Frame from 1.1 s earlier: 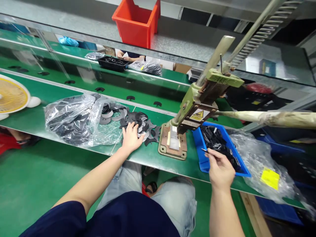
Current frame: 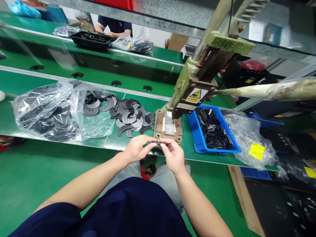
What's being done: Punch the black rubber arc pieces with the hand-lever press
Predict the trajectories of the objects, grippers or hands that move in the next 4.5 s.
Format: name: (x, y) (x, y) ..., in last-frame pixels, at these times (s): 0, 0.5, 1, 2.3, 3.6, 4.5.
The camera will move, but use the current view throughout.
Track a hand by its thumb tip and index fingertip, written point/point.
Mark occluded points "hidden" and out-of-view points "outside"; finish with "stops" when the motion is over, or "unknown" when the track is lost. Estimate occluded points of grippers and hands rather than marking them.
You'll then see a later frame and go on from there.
tape-wrapped press lever: (276, 91) (276, 91) (290, 92) (217, 129) stops
thin black curved strip: (158, 143) (160, 148) (164, 122) (170, 121) stops
gray rubber arc piece: hidden hidden hidden (146, 108) (163, 122) (167, 126)
left hand: (155, 145)/(157, 142) (156, 151)/(159, 146) (162, 122)/(163, 121) (145, 110)/(147, 106) (168, 121)/(160, 120) (172, 121)/(167, 121)
right hand: (161, 144)/(159, 140) (163, 149)/(159, 144) (255, 115)/(315, 71) (212, 144)/(213, 149) stops

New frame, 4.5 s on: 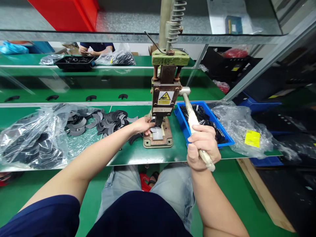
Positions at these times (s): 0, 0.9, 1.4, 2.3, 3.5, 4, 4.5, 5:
tape-wrapped press lever: (196, 126) (194, 124) (194, 124) (192, 124) (192, 125) (192, 124) (223, 91) (241, 73)
thin black curved strip: (157, 124) (157, 124) (157, 124) (157, 124) (157, 124) (157, 124) (155, 125) (150, 142)
gray rubber arc piece: (154, 130) (155, 131) (155, 131) (155, 131) (155, 131) (150, 129) (151, 130) (143, 149)
gray rubber arc piece: hidden (134, 119) (137, 114) (147, 125) (151, 121) (151, 120) (152, 122) (143, 135)
left hand: (158, 124)/(154, 125) (132, 121)/(132, 116) (134, 118)/(137, 113) (152, 124)/(149, 127) (154, 124)/(150, 126) (155, 124)/(151, 126) (154, 124)/(151, 126) (146, 140)/(140, 144)
right hand: (190, 142)/(192, 147) (190, 142)/(192, 146) (190, 142)/(192, 146) (190, 142)/(193, 145) (190, 142)/(192, 147) (192, 141)/(194, 146) (222, 96)/(233, 83) (149, 144)/(151, 139)

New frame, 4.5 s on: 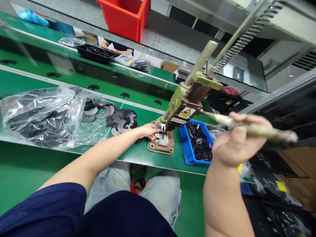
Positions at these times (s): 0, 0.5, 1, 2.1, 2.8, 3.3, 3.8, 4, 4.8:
tape-wrapped press lever: (239, 124) (254, 119) stops
thin black curved strip: (163, 132) (163, 147) (161, 150) (164, 157) (206, 139) hidden hidden hidden hidden
gray rubber arc piece: (159, 136) (158, 151) (158, 155) (164, 163) (206, 141) hidden hidden hidden hidden
gray rubber arc piece: (160, 129) (158, 139) (158, 143) (163, 151) (205, 137) hidden hidden hidden hidden
left hand: (163, 131)/(159, 133) (164, 144)/(154, 146) (162, 146)/(154, 147) (168, 156)/(164, 153) (146, 156)/(151, 152) (146, 158)/(149, 154) (145, 159)/(141, 162) (146, 158)/(141, 161) (146, 156)/(141, 158)
right hand: (240, 128)/(247, 122) (161, 148)/(161, 144) (162, 153)/(160, 149) (170, 160)/(167, 156) (203, 136)/(203, 136) (211, 114)/(212, 115) (204, 130)/(206, 130) (195, 136)/(196, 133) (206, 140)/(207, 140)

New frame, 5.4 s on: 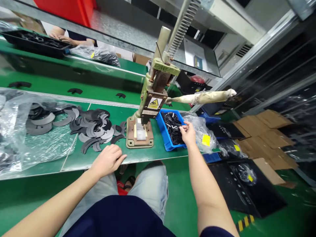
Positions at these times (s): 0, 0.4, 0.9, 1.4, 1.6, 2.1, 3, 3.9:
tape-wrapped press lever: (203, 97) (203, 97) (203, 97) (203, 97) (203, 97) (203, 97) (203, 97) (183, 118)
thin black curved strip: (182, 126) (180, 129) (183, 129) (149, 146) (144, 152) (142, 154) (133, 144) (140, 125)
left hand: (125, 156)/(119, 159) (125, 156)/(119, 159) (124, 156)/(119, 159) (140, 157)/(142, 146) (140, 158)/(143, 151) (138, 158)/(140, 153) (133, 147)/(134, 145) (136, 129)/(140, 128)
right hand: (181, 127)/(183, 123) (181, 130)/(180, 129) (184, 130)/(184, 128) (157, 150)/(156, 147) (152, 153)/(150, 150) (149, 153)/(148, 150) (156, 142)/(155, 141) (184, 125)/(184, 134)

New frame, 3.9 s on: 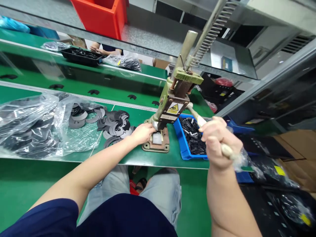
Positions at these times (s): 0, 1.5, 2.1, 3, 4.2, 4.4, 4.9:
tape-wrapped press lever: (206, 128) (195, 135) stops
gray rubber arc piece: hidden (149, 134) (150, 127) (153, 134) (156, 136) stops
left hand: (152, 133)/(156, 133) (152, 127)/(149, 129) (152, 131)/(149, 132) (160, 131)/(156, 130) (133, 148)/(136, 142) (134, 149)/(137, 143) (140, 138)/(135, 141)
right hand: (208, 135)/(207, 146) (194, 148)/(192, 154) stops

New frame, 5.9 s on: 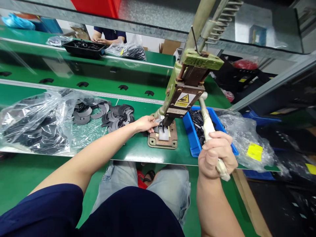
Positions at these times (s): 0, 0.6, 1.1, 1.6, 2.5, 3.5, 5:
tape-wrapped press lever: (210, 132) (284, 89) (292, 91) stops
thin black curved strip: (163, 127) (160, 128) (157, 150) (154, 154) (160, 157) (161, 161) hidden
gray rubber arc piece: (162, 132) (157, 130) (154, 149) (152, 151) (156, 157) (159, 159) hidden
gray rubber arc piece: (159, 121) (158, 122) (156, 137) (154, 139) (160, 143) (160, 145) hidden
left hand: (161, 124)/(154, 124) (160, 123)/(153, 125) (160, 142)/(149, 142) (158, 142)/(151, 139) (162, 148)/(148, 152) (163, 152)/(158, 146) (145, 156)/(146, 154)
right hand: (212, 149)/(207, 156) (261, 95)/(300, 70) (156, 145)/(158, 144) (159, 151)/(158, 148) (160, 155)/(160, 152) (165, 158)/(163, 154) unknown

